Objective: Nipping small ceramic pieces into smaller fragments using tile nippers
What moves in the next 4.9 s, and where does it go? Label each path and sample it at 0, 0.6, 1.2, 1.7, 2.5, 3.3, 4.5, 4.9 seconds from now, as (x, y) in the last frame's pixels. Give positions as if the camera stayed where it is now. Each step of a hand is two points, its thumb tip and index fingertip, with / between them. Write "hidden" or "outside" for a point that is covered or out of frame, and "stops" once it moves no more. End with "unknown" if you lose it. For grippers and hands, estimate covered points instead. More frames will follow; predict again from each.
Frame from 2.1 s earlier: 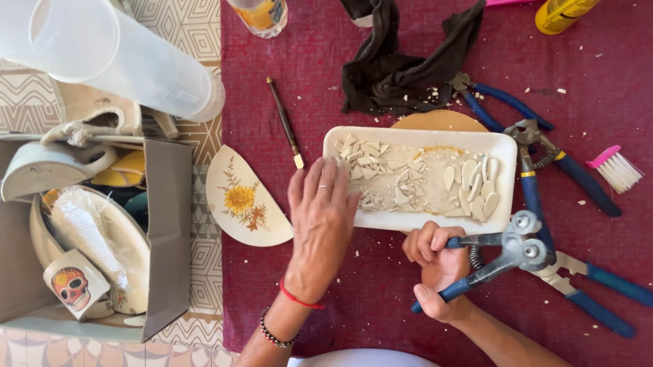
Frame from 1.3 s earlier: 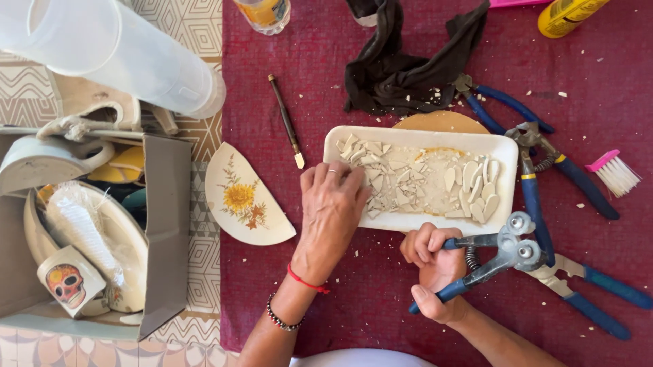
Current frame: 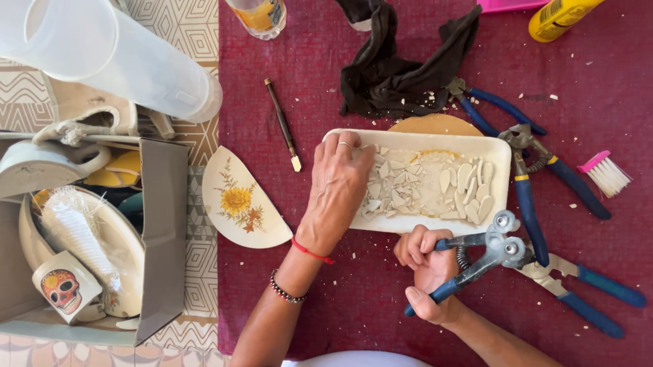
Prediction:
wheeled tile nippers with blue handles: (474, 256) (470, 254) (468, 257) (467, 257) (464, 256) (399, 241) (391, 247) (390, 247)
small white ceramic shard: hidden (380, 174) (383, 191) (384, 196) (374, 201) (364, 205) stops
left hand: (362, 156)/(366, 153) (377, 184)/(386, 169) (382, 197)/(365, 162) (387, 202)/(362, 165) (380, 198)/(364, 188) (369, 213)/(364, 196) (368, 209)/(367, 200) (368, 208)/(366, 200)
right hand: (408, 285)/(425, 256) (406, 286)/(420, 256) (405, 287)/(421, 260) (404, 288)/(420, 261) (402, 290)/(417, 262) (395, 297)/(386, 272) (400, 306)/(371, 280) (402, 307)/(374, 279)

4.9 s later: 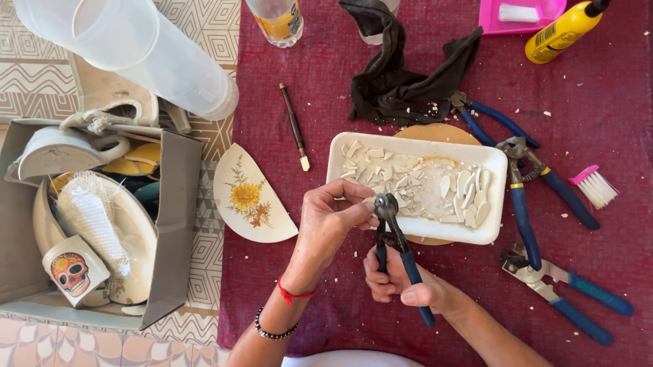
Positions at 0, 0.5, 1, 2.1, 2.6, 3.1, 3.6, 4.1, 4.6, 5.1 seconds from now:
right hand: (402, 298)/(375, 273) (402, 300)/(373, 273) (402, 300)/(371, 274) (405, 285)/(388, 269) (409, 296)/(381, 276) (414, 302)/(377, 278) (408, 299)/(391, 279) (404, 290)/(392, 274) (413, 296)/(389, 277) (421, 302)/(381, 285)

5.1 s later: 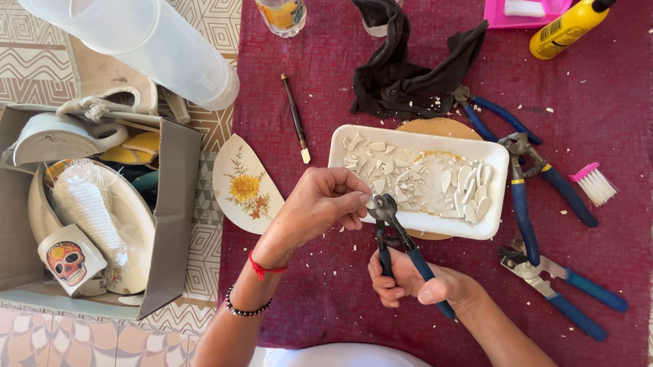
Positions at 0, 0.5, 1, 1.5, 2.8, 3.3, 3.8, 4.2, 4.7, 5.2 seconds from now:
wheeled tile nippers with blue handles: (397, 241) (397, 242) (397, 239) (391, 238) (405, 231) (405, 231) (404, 233) (404, 234) (405, 253) (388, 271)
small white ceramic shard: (368, 203) (370, 203) (367, 202) (360, 202) (369, 198) (374, 199) (367, 198) (366, 196) (365, 190) hidden
left hand: (368, 198)/(368, 200) (369, 199)/(370, 202) (365, 196)/(367, 199) (358, 197)/(358, 199) (353, 174)/(377, 192) (368, 199)/(375, 194) (368, 205)/(370, 191) (368, 204)/(373, 190) (359, 191)/(363, 184) (368, 195)/(363, 176)
right hand: (420, 295)/(380, 278) (426, 299)/(377, 279) (421, 295)/(384, 279) (401, 293)/(391, 276) (431, 286)/(395, 271) (431, 286)/(395, 271) (429, 290)/(393, 273) (426, 291)/(394, 275) (418, 314)/(386, 271) (396, 306)/(417, 250)

